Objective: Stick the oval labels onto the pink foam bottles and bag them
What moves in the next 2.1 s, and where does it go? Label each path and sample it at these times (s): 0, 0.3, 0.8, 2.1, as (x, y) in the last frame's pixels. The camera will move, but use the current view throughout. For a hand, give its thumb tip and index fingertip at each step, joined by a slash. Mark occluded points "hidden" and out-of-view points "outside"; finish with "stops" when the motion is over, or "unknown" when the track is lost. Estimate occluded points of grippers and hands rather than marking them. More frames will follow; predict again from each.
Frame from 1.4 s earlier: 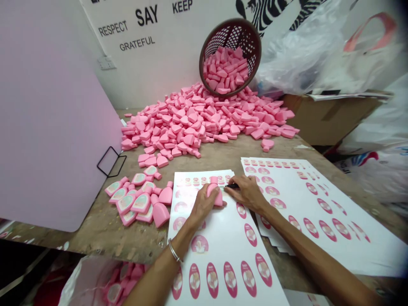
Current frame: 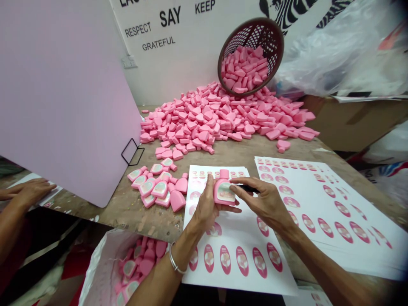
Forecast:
black craft knife: (246, 188) (245, 187) (242, 179) hidden
left hand: (212, 174)/(234, 184) (235, 193)/(233, 183) (236, 204)/(233, 190) (143, 177)/(145, 179)
right hand: (232, 186)/(230, 182) (230, 186)/(229, 180) (225, 185)/(230, 174) (165, 218)/(162, 185)

